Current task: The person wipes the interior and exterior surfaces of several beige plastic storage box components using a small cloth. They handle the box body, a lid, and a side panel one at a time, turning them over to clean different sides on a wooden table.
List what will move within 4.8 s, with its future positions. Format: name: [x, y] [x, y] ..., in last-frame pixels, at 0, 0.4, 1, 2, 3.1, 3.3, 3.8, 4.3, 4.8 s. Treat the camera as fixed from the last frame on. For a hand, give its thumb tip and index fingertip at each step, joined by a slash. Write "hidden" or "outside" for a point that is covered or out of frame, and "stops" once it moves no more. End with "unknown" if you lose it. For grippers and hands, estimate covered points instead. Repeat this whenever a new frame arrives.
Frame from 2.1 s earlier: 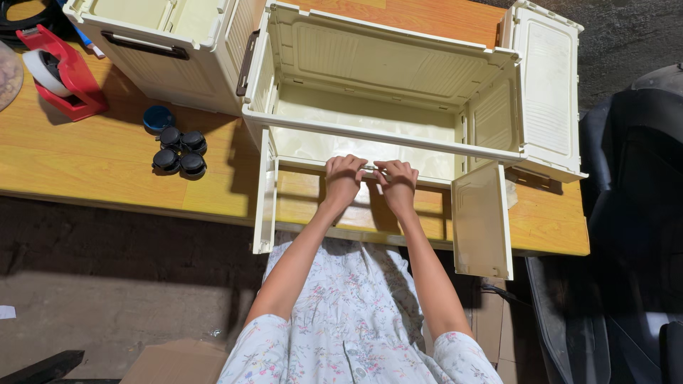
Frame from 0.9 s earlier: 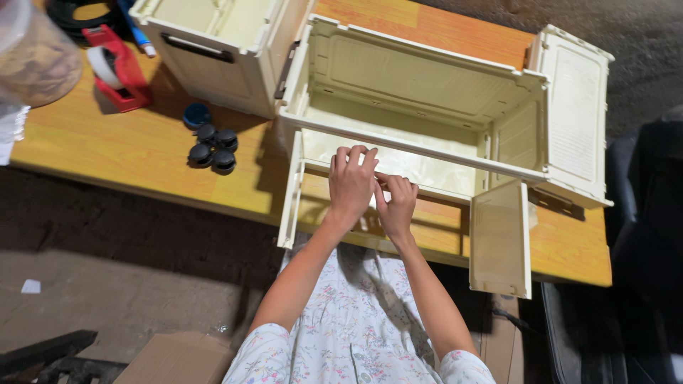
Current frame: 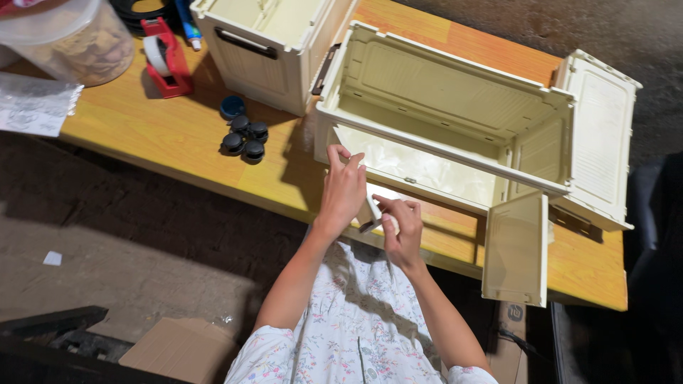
beige storage box with double doors: [440, 133] [447, 124] [443, 120] [449, 122] [448, 107] [451, 97] [459, 79] [464, 80] [462, 85]
left hand: [363, 169]/[361, 158] [413, 185]/[407, 173] [429, 178]/[427, 167] [439, 161]/[419, 143] [426, 29]/[425, 33] [431, 21]/[430, 24] [468, 42]/[457, 36] [476, 112]/[461, 109] [500, 164]/[501, 152]
right hand: [380, 214]/[374, 196] [425, 189]/[436, 176] [437, 179]/[446, 169] [462, 167]/[477, 163] [527, 63]/[529, 65] [531, 56]/[531, 55] [500, 67]/[510, 63] [482, 115]/[486, 113] [555, 197]/[567, 183]

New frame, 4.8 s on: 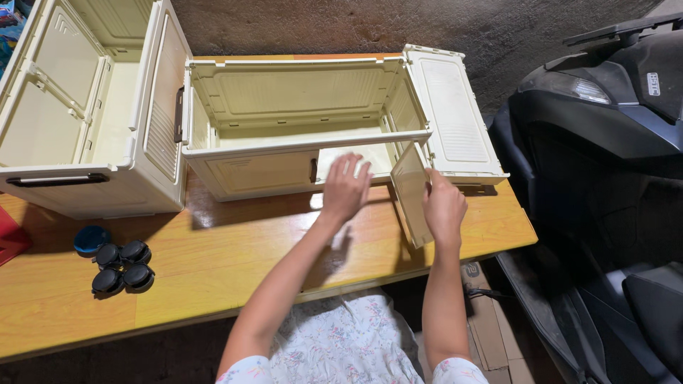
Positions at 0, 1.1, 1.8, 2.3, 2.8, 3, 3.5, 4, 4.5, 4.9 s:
beige storage box with double doors: [304, 123] [298, 120] [301, 119] [297, 119] [302, 118] [305, 117] [305, 99] [306, 61] [304, 47] [303, 32]
left hand: [370, 176]/[366, 165] [305, 157]/[302, 131] [309, 152]/[304, 133] [301, 145]/[288, 124] [195, 119]/[162, 116] [196, 118]/[178, 120] [189, 104]/[180, 96] [200, 53]/[196, 48] [205, 41]/[199, 35] [209, 19]/[193, 12]
right hand: [425, 184]/[427, 168] [318, 175]/[325, 169] [319, 167]/[325, 162] [333, 161]/[337, 153] [399, 109]/[412, 104] [406, 105]/[425, 97] [412, 94]/[415, 86] [404, 60]/[406, 56] [399, 45]/[400, 42] [390, 25]/[407, 17]

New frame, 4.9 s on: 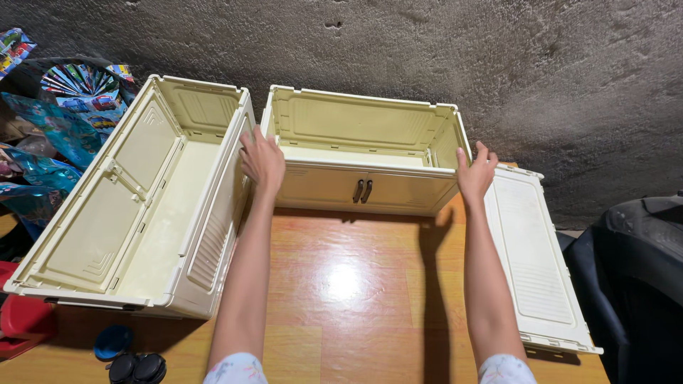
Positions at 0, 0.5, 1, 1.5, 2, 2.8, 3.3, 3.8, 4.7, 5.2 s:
beige storage box with double doors: [365, 154] [351, 143] [352, 167] stops
folded beige ribbed box panel: [530, 257] [530, 257] [530, 257] [530, 257] [515, 246] [526, 262] [533, 265] [511, 241] [360, 377] [353, 375]
left hand: [272, 138]/[257, 128] [296, 140]/[266, 142] [343, 193]/[324, 174] [460, 304]/[453, 289] [479, 312]/[469, 290] [494, 321]/[484, 299] [495, 326]/[478, 309] [454, 286]/[426, 257] [265, 303]/[236, 296] [260, 310]/[234, 306]
right hand: [459, 152]/[478, 145] [416, 158]/[436, 148] [413, 220]/[429, 205] [493, 313]/[511, 310] [520, 318]/[524, 325] [529, 321]/[526, 310] [546, 343]/[543, 328] [564, 357]/[555, 328] [470, 346]/[459, 337] [456, 339]/[460, 326]

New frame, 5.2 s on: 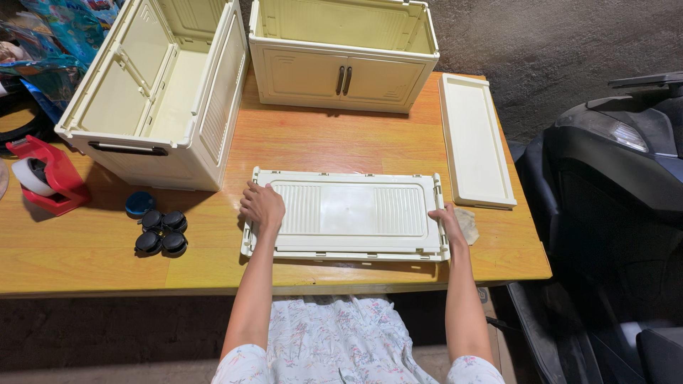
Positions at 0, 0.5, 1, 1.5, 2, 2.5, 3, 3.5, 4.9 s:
beige tray-shaped lid: [476, 140] [476, 140] [476, 140] [478, 139] [478, 143] [485, 146] [452, 113] [334, 121] [441, 156]
small beige cloth: [466, 226] [466, 226] [466, 226] [466, 226] [466, 226] [466, 226] [466, 226] [466, 226] [478, 157]
left hand: [269, 186]/[247, 183] [274, 189]/[248, 184] [320, 191]/[297, 172] [415, 203]/[414, 195] [414, 202]/[414, 195] [414, 199]/[414, 194] [398, 162]/[397, 151] [329, 162]/[298, 156] [408, 158]/[394, 138]
right hand: [431, 211]/[435, 204] [427, 214]/[428, 215] [435, 202]/[442, 211] [483, 197]/[472, 208] [485, 194]/[486, 207] [503, 192]/[508, 190] [490, 214]/[489, 203] [399, 222]/[398, 224] [491, 151]/[494, 147]

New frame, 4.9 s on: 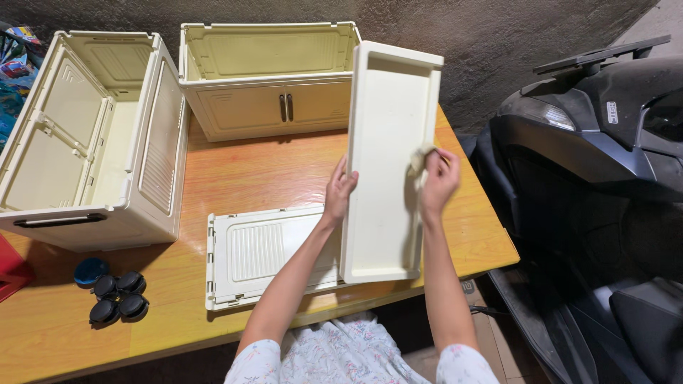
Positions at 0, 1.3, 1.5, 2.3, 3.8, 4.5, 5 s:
beige tray-shaped lid: [390, 165] [411, 167] [408, 168] [409, 170] [404, 172] [402, 176] [400, 164]
small beige cloth: [420, 162] [408, 187] [375, 208] [408, 129] [460, 82] [438, 81] [371, 190]
left hand: [358, 173]/[343, 156] [376, 170]/[367, 154] [368, 171]/[366, 159] [369, 168]/[363, 151] [367, 167]/[363, 150] [365, 165]/[362, 151] [364, 158]/[359, 144]
right hand: [433, 154]/[436, 150] [409, 193]/[406, 185] [369, 215]/[372, 205] [387, 150]/[380, 126] [458, 109]/[462, 81] [441, 97]/[437, 73] [388, 197]/[370, 196]

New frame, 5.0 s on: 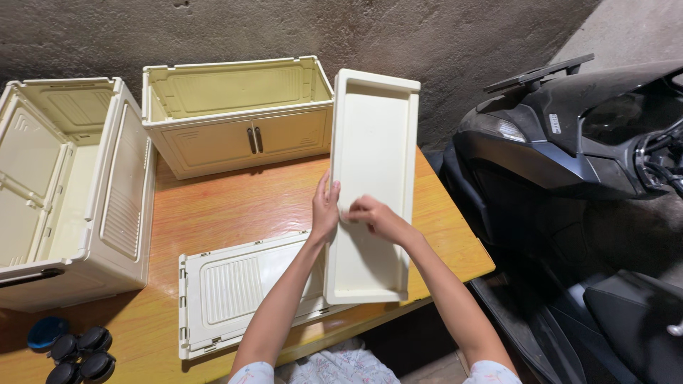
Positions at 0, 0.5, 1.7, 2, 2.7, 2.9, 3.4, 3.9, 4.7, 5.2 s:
beige tray-shaped lid: [372, 188] [374, 186] [409, 147] [390, 148] [403, 150] [393, 149] [393, 150] [431, 145] [403, 154] [396, 156]
small beige cloth: [347, 215] [412, 125] [421, 186] [423, 210] [398, 205] [407, 208] [428, 176] [410, 232] [402, 248] [420, 244]
left hand: [337, 184]/[331, 171] [344, 185]/[335, 169] [380, 168]/[365, 151] [364, 169]/[349, 152] [379, 169]/[362, 152] [370, 171]/[356, 156] [372, 173]/[355, 156] [405, 170]/[385, 148] [384, 169]/[364, 151] [374, 169]/[355, 152]
right hand: [364, 220]/[347, 221] [417, 139]/[417, 118] [424, 198]/[425, 182] [424, 215]/[424, 203] [400, 215]/[399, 204] [405, 216]/[405, 206] [425, 196]/[431, 174] [421, 240]/[416, 231] [417, 263]/[406, 254] [423, 252]/[417, 250]

